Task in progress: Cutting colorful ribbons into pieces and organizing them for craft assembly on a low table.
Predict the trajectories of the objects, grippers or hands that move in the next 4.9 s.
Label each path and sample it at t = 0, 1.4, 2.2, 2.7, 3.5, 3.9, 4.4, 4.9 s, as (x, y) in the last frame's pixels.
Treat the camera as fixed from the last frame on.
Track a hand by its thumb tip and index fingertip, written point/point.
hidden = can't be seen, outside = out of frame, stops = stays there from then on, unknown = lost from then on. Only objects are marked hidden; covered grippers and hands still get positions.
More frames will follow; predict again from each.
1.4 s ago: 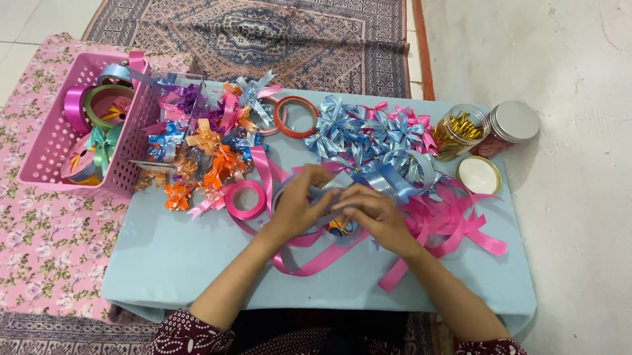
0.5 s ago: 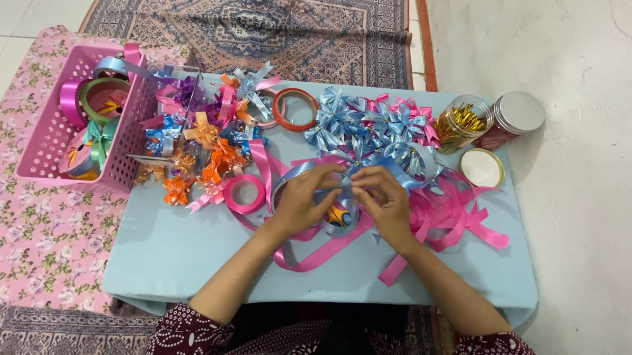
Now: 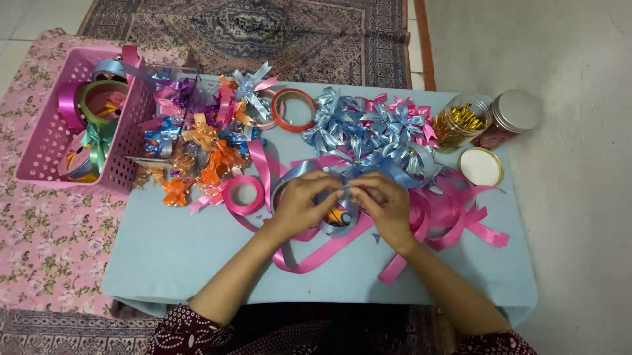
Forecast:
long light blue ribbon: (345, 189) (343, 194) (347, 194) (366, 187) (381, 172) (377, 180) (381, 172) (384, 164)
light blue ribbon strip: (390, 170) (392, 170) (367, 175) (379, 183) (388, 172) (387, 175) (388, 171) (391, 163)
left hand: (339, 196)/(344, 190) (340, 194)/(343, 193) (338, 198)/(343, 197) (336, 202)/(337, 195) (325, 198)/(326, 189) (327, 206)/(341, 190) (320, 209)/(313, 205) (307, 188)/(303, 188)
right hand: (353, 190)/(350, 182) (354, 190)/(348, 186) (366, 182)/(360, 183) (412, 167)/(406, 168) (447, 144)/(449, 145) (439, 147)/(440, 146) (453, 144)/(455, 145) (469, 143)/(472, 137)

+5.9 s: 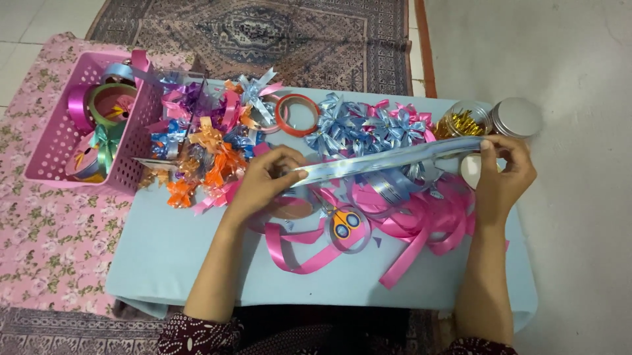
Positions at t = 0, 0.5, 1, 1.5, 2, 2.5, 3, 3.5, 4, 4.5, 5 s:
long light blue ribbon: (385, 162) (388, 162) (390, 162) (391, 162) (392, 162) (364, 180) (328, 184) (339, 182) (353, 192) (350, 201) (350, 201)
light blue ribbon strip: (392, 162) (393, 162) (393, 162) (394, 162) (395, 162) (388, 178) hidden hidden hidden hidden hidden
left hand: (303, 178)/(304, 164) (301, 183)/(302, 153) (307, 186)/(312, 155) (309, 185)/(312, 153) (309, 185)/(311, 146) (317, 186)/(320, 151) (324, 196)/(336, 166) (318, 178)/(310, 162) (337, 206)/(343, 192) (331, 204)/(336, 203) (331, 207)/(336, 207)
right hand: (483, 144)/(486, 138) (488, 145)/(489, 139) (488, 142)/(492, 138) (490, 141)/(493, 137) (491, 141)/(493, 137) (442, 137)/(458, 138) (334, 189)/(333, 188) (370, 167)/(369, 169) (368, 185)/(367, 187) (369, 190)/(365, 191) (367, 195)/(366, 195)

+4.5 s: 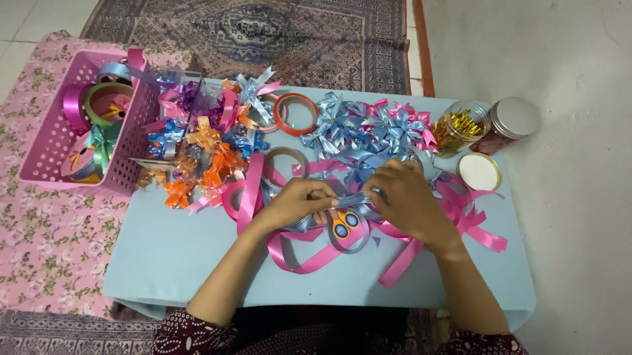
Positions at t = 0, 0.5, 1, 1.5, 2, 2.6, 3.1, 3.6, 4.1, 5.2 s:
long light blue ribbon: (351, 200) (351, 201) (349, 200) (350, 188) (334, 161) (333, 168) (323, 162) (320, 165) (326, 174) (327, 180)
left hand: (331, 204)/(336, 203) (331, 207)/(336, 207) (327, 207)/(335, 205) (326, 201)/(332, 199) (315, 179)/(317, 179) (321, 182)/(323, 180) (309, 180)/(312, 177) (310, 182)/(311, 181) (315, 189)/(318, 189) (317, 194)/(319, 195)
right hand: (369, 190)/(365, 190) (367, 195)/(366, 195) (367, 198)/(364, 196) (369, 179)/(368, 180) (330, 271)/(327, 256) (338, 230)/(341, 216) (346, 223)/(340, 212) (361, 235)/(349, 214) (351, 231)/(341, 209) (344, 231)/(338, 211)

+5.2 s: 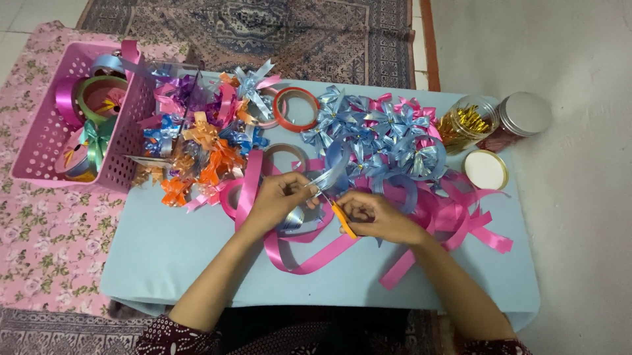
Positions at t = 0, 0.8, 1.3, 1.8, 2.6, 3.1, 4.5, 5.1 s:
orange-handled scissors: (339, 213) (330, 229) (325, 242) stops
long light blue ribbon: (326, 177) (281, 195) (301, 203) (328, 172) (330, 194) (331, 199) (339, 195) (331, 199)
left hand: (315, 192)/(318, 193) (295, 166)/(298, 163) (313, 186)/(317, 180) (321, 160)/(323, 155) (327, 173)/(330, 165) (328, 177)/(333, 174) (335, 182)/(334, 178) (330, 184)/(338, 180)
right hand: (343, 229)/(337, 209) (344, 238)/(330, 221) (347, 185)/(336, 178) (368, 174)/(374, 171) (338, 190)/(344, 190) (331, 189)/(344, 174) (359, 171)/(355, 167) (344, 184)/(342, 175)

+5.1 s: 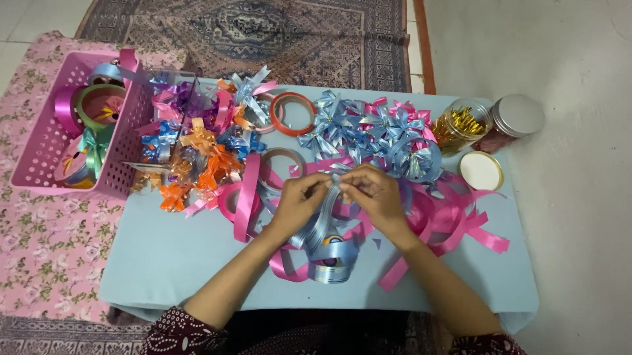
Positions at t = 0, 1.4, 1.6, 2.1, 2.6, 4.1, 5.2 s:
long light blue ribbon: (329, 202) (332, 197) (335, 197) (360, 181) (368, 175) (394, 160) (398, 156)
left hand: (328, 187)/(335, 183) (342, 201)/(347, 182) (338, 204)/(347, 194) (337, 206)/(340, 215) (326, 204)/(339, 174) (302, 181)/(289, 181) (303, 174)/(303, 173)
right hand: (342, 187)/(340, 178) (347, 181)/(344, 177) (352, 177)/(349, 175) (405, 156)/(404, 156) (434, 154)/(438, 152) (496, 144)/(498, 138) (502, 142)/(507, 138)

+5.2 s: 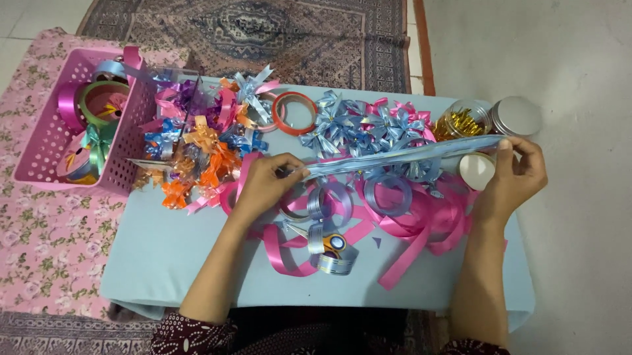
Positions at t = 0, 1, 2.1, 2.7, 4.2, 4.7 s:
orange-handled scissors: (327, 243) (327, 243) (321, 249) (376, 200) (344, 220) (343, 220)
long light blue ribbon: (400, 157) (397, 160) (319, 131) (249, 113) (317, 158) (317, 159)
light blue ribbon roll: (300, 201) (300, 201) (300, 201) (281, 176) hidden hidden
left hand: (305, 173)/(305, 172) (305, 180)/(303, 174) (292, 161)/(287, 155) (254, 138)/(231, 131) (321, 179)/(324, 175) (323, 180)/(326, 178)
right hand: (503, 143)/(507, 139) (503, 142)/(507, 140) (336, 248)/(331, 245) (378, 211)/(376, 189) (348, 241)/(339, 224) (347, 241)/(338, 223)

